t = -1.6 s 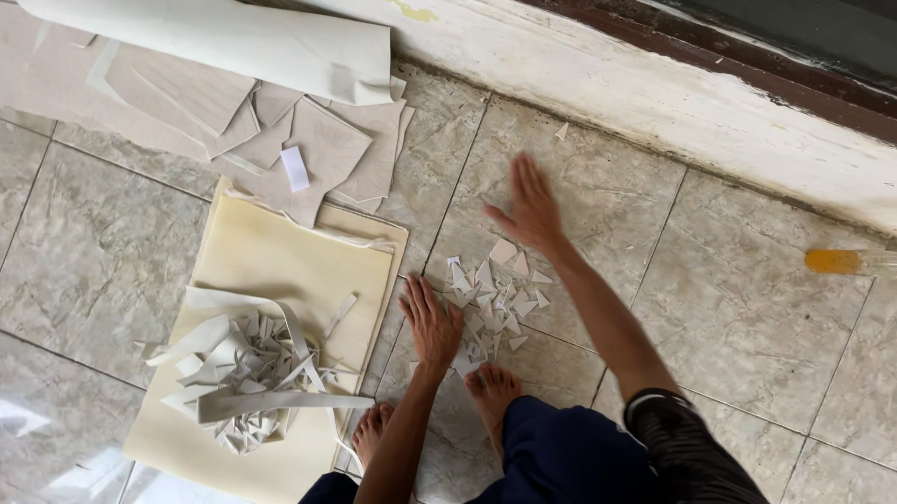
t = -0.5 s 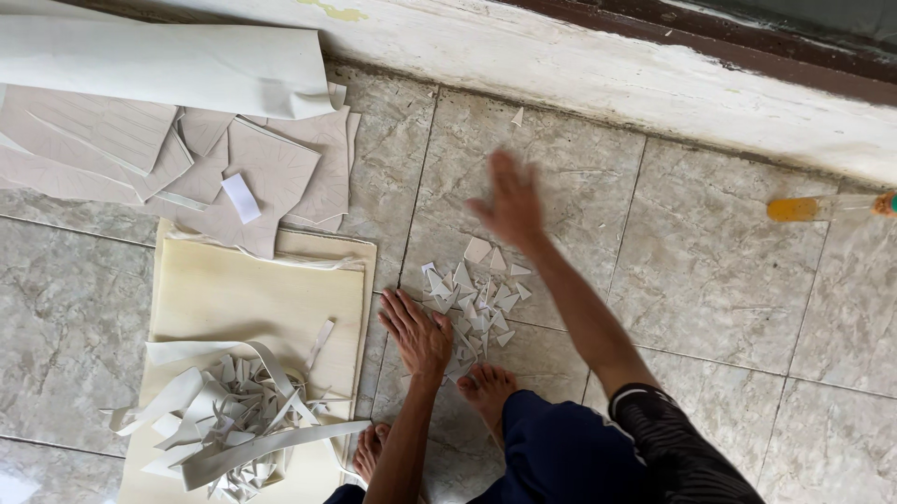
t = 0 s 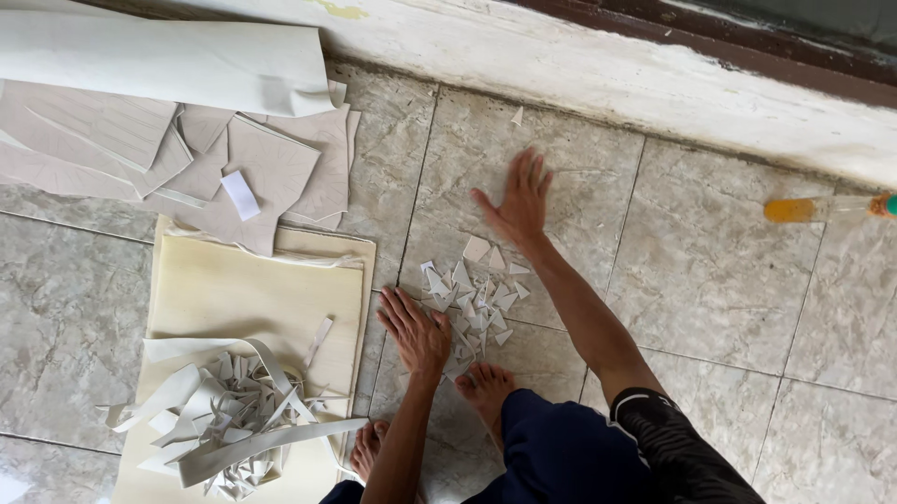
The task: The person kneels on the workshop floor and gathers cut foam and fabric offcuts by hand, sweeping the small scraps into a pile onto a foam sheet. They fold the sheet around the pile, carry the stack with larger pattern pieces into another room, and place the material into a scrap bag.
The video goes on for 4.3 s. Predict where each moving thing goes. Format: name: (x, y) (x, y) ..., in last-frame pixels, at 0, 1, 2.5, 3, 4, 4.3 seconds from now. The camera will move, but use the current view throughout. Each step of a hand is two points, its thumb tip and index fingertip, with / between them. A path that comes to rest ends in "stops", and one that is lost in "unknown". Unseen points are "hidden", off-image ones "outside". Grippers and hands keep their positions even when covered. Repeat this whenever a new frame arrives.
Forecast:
small white foam scraps: (475, 294) (475, 294) (475, 294) (475, 294) (435, 335) (425, 338)
left hand: (433, 312)/(395, 290) (433, 311)/(396, 290) (431, 328)/(405, 306) (437, 326)/(418, 294) (443, 346)/(442, 336) (409, 366)/(412, 358)
right hand: (472, 197)/(515, 147) (472, 214)/(501, 160) (655, 172)/(713, 177) (482, 264)/(489, 215) (437, 370)/(419, 324) (432, 322)/(421, 313)

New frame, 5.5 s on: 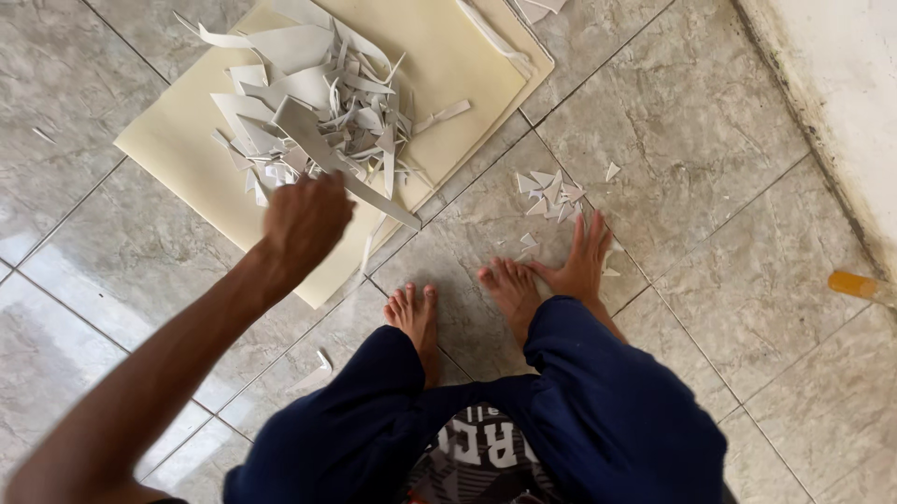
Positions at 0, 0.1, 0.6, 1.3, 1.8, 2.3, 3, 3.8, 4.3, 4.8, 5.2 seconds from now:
cream foam sheet: (336, 119) (336, 119) (336, 119) (336, 119) (319, 103) (315, 93) (281, 98) (325, 104) stops
small white foam scraps: (552, 196) (550, 196) (544, 182) (508, 165) (519, 175) hidden hidden hidden hidden hidden hidden
long white fabric strip: hidden hidden hidden hidden hidden hidden (421, 115) (669, 102) (681, 98) stops
left hand: (352, 209)/(326, 199) (377, 220)/(365, 208) (488, 231)/(511, 194) (478, 182)/(479, 159) (447, 127)/(445, 116) (428, 124)/(421, 113) (377, 121)/(370, 119) (471, 169)/(464, 157) (487, 202)/(489, 185) (496, 239)/(497, 215) (512, 189)/(519, 179)
right hand: (527, 262)/(579, 212) (520, 252)/(571, 206) (546, 231)/(581, 182) (493, 183)/(499, 158) (498, 167)/(514, 177) (425, 42)/(424, 72) (424, 105)/(410, 113) (706, 169)/(717, 158) (523, 207)/(557, 151) (526, 214)/(540, 173) (518, 191)/(517, 175)

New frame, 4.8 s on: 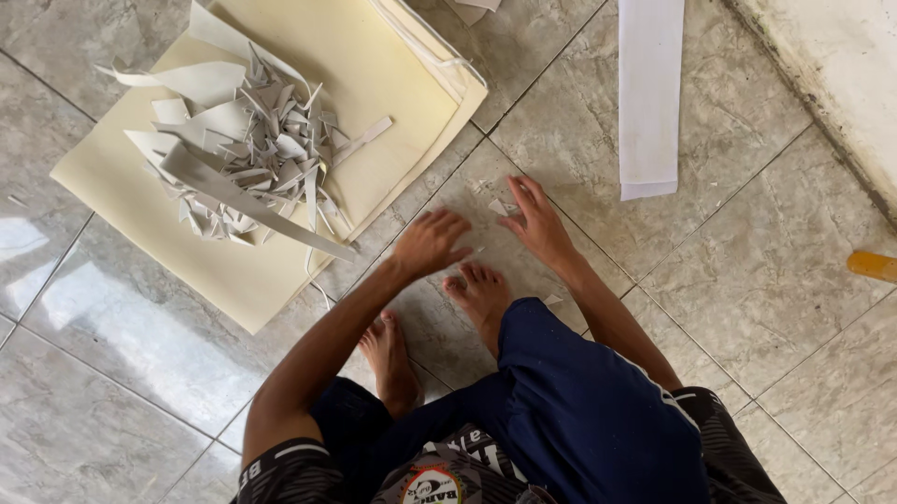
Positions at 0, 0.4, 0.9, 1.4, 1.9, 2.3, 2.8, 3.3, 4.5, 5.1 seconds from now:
cream foam sheet: (273, 140) (273, 140) (273, 140) (273, 140) (273, 140) (272, 128) (230, 150) (238, 142) (368, 115) (225, 160)
heap of white offcut strips: (241, 144) (241, 144) (241, 144) (241, 144) (241, 144) (241, 144) (223, 174) hidden hidden hidden
left hand: (470, 248)/(468, 223) (478, 197)/(483, 185) (347, 150)/(329, 129) (466, 213)/(466, 201) (318, 237)/(317, 230) (205, 248)/(172, 245) (229, 203)/(252, 200) (230, 175)/(220, 153) (328, 168)/(326, 146) (193, 213)/(176, 223)
right hand: (497, 220)/(507, 175) (487, 196)/(484, 179) (403, 148)/(403, 129) (489, 203)/(486, 189) (413, 159)/(414, 152) (433, 81)/(451, 42) (312, 192)/(304, 179) (297, 188)/(279, 166) (518, 110)/(522, 93) (506, 86)/(518, 68)

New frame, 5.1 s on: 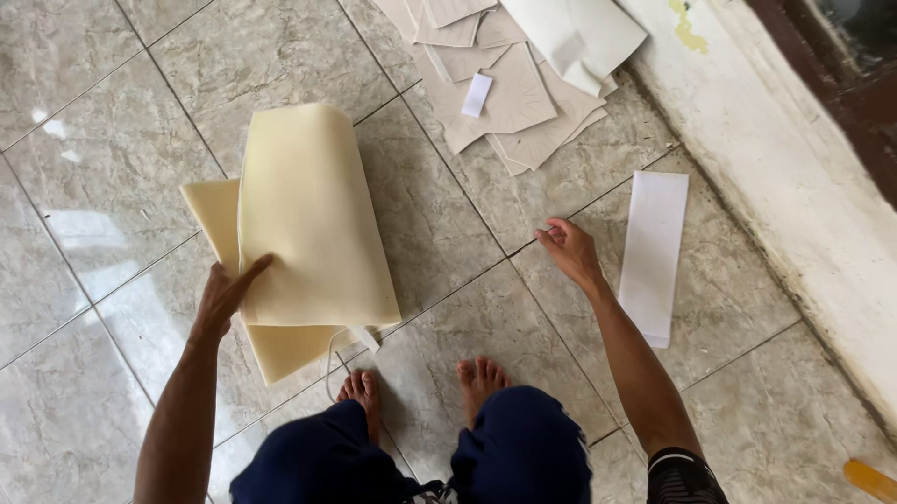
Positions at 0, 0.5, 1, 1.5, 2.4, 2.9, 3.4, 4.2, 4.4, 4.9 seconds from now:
bunch of lined beige pattern pieces: (455, 17) (455, 17) (455, 17) (462, 12) (476, 3) (466, 7) (457, 7) (459, 6) outside outside
long beige pattern sheet: (448, 91) (448, 91) (448, 91) (448, 91) (409, 96) (400, 91) (397, 91) (375, 83) (362, 81) (365, 79)
small white fabric tab: (476, 95) (476, 95) (476, 95) (563, 98) (556, 108) stops
left hand: (267, 263)/(250, 265) (285, 137)/(255, 116) (438, 112)/(424, 113) (476, 138)/(451, 110) (418, 171)/(408, 173) (416, 168)/(409, 171) (411, 164)/(406, 169) (404, 159)/(396, 171) (407, 152)/(399, 160) (447, 153)/(435, 151)
right hand: (534, 229)/(548, 218) (509, 124)/(545, 80) (468, 159)/(499, 138) (493, 74)/(492, 50) (500, 71)/(500, 54) (474, 105)/(494, 80) (487, 114)/(491, 104) (519, 128)/(524, 124) (532, 109)/(536, 114) (529, 107)/(534, 110)

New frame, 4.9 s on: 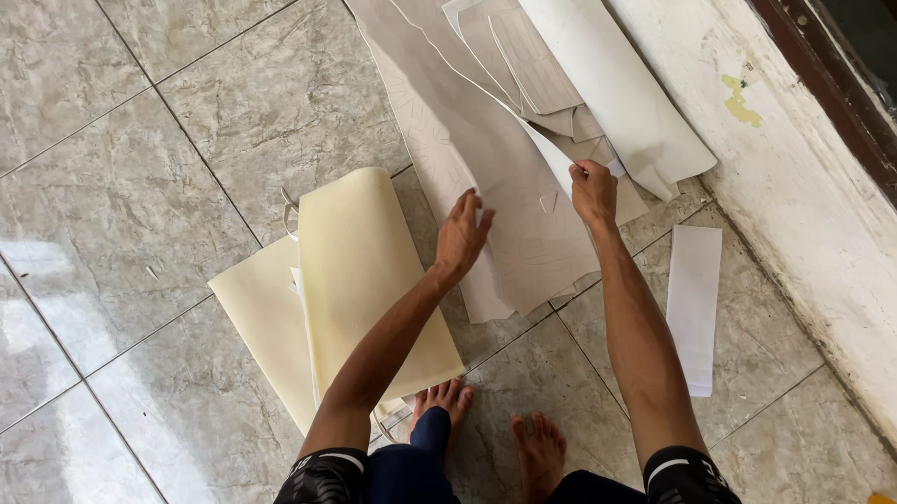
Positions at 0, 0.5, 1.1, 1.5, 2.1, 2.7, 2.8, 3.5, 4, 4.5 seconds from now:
wide beige pattern sheet: hidden hidden hidden hidden hidden (451, 79) (451, 79) (456, 86) (476, 86) (416, 161)
bunch of lined beige pattern pieces: (521, 59) (520, 67) (521, 85) (521, 85) (511, 94) (587, 63) (606, 65) (595, 75) (559, 72) (518, 75)
left hand: (494, 209)/(479, 205) (480, 215)/(469, 203) (478, 219)/(468, 196) (476, 211)/(469, 196) (500, 227)/(475, 203) (499, 231)/(474, 208) (499, 231)/(475, 208) (487, 161)/(462, 158) (474, 123)/(457, 122) (423, 258)/(417, 240)
right hand: (572, 162)/(573, 164) (559, 171)/(561, 174) (535, 209)/(533, 187) (510, 246)/(508, 223) (503, 182)/(521, 137) (627, 115)/(628, 106) (632, 117)/(635, 104) (617, 120)/(619, 114) (591, 115)/(589, 126) (549, 134)/(560, 134)

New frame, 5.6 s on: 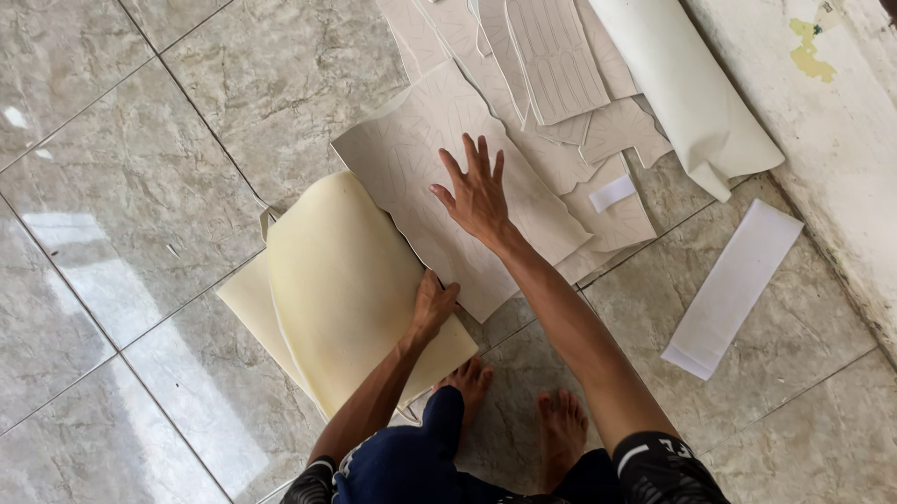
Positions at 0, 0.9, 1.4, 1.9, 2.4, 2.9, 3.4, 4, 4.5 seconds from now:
wide beige pattern sheet: (460, 189) (462, 187) (477, 179) (477, 179) (477, 179) (477, 179) (478, 172) (458, 180) (458, 180)
zigzag-cut beige strip: (596, 133) (596, 133) (596, 133) (586, 65) (486, 224) (497, 229) (484, 240) (470, 251) (470, 251)
bunch of lined beige pattern pieces: (549, 59) (555, 40) (675, 18) (700, 33) (655, 54) (629, 91) (652, 93) (628, 98) (639, 100)
left hand: (456, 283)/(450, 272) (465, 272)/(465, 275) (532, 144)/(520, 142) (538, 124)/(540, 137) (461, 258)/(457, 256) (516, 257)/(506, 230) (447, 219)/(444, 194) (525, 159)/(514, 119) (510, 65)/(450, 10)
right hand: (436, 190)/(449, 161) (547, 114)/(570, 75) (720, 55)/(726, 32) (746, 110)/(765, 78) (690, 136)/(702, 106) (671, 162)/(680, 140) (685, 165)/(687, 165) (655, 175)/(658, 178) (653, 187)/(658, 178)

